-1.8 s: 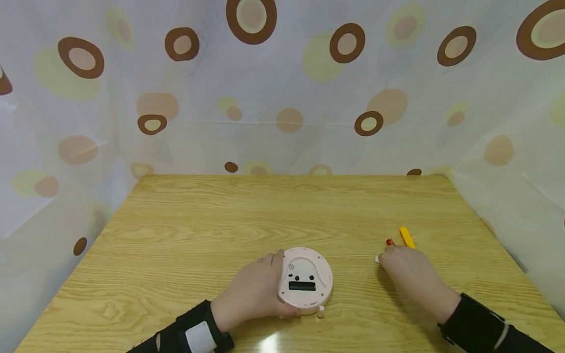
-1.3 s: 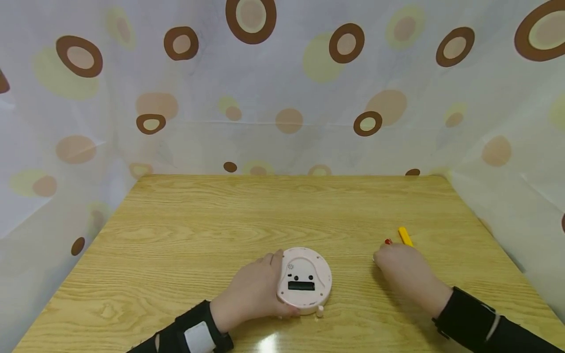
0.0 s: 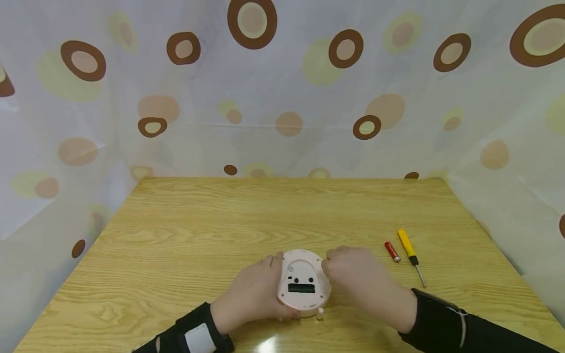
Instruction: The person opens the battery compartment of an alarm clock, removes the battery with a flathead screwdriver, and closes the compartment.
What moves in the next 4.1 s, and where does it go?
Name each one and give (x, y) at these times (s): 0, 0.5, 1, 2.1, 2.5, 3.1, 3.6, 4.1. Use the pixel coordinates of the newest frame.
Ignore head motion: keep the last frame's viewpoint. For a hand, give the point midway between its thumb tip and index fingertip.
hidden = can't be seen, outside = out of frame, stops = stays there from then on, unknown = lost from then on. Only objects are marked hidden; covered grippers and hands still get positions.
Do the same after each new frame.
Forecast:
right hand: (339, 267) (321, 286) (318, 296) (308, 286) stops

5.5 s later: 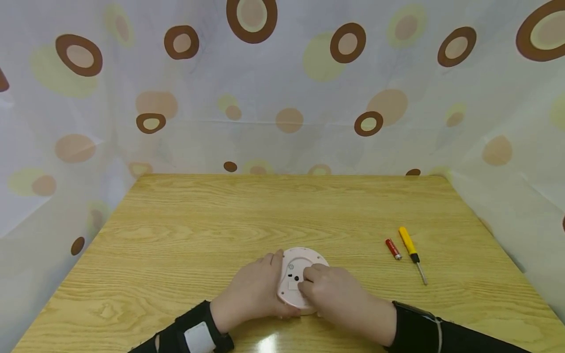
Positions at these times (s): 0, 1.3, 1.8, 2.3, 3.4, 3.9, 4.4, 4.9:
pink round alarm clock: (304, 280) (304, 281) (301, 280) (302, 280) (292, 278) (292, 277) (291, 276) (297, 280)
left hand: (297, 276) (297, 276) (288, 278) (292, 278) (287, 269) (292, 266) (295, 264) (309, 266)
right hand: (313, 287) (327, 275) (327, 275) (327, 276) (318, 279) (324, 275) (320, 266) (314, 277)

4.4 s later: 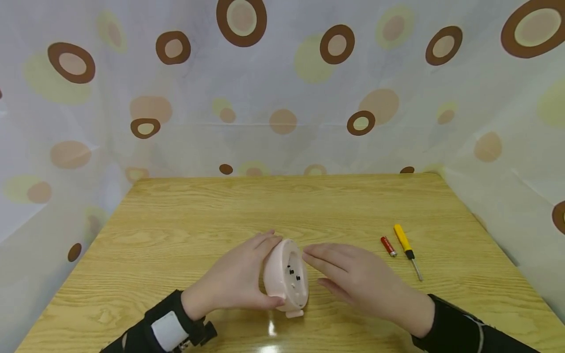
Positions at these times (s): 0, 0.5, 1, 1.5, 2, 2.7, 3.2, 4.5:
pink round alarm clock: (287, 276) (292, 279) (298, 277) (299, 277) (299, 277) (303, 275) (300, 274) (297, 269)
left hand: (290, 264) (305, 266) (305, 264) (301, 275) (308, 276) (306, 273) (303, 271) (297, 266)
right hand: (314, 265) (308, 276) (309, 272) (311, 270) (314, 270) (316, 268) (320, 268) (324, 280)

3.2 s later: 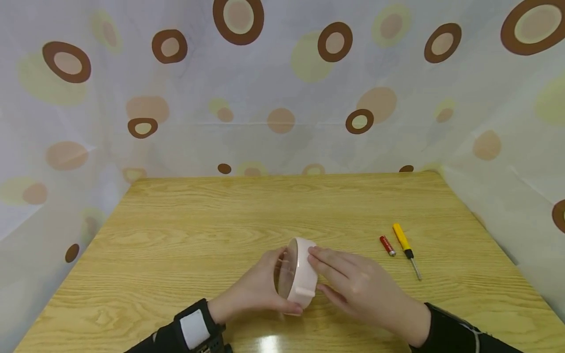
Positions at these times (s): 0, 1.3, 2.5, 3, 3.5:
left hand: (302, 271) (295, 266) (300, 270) (299, 270) (287, 269)
right hand: (318, 268) (322, 280) (329, 287) (331, 286) (337, 290)

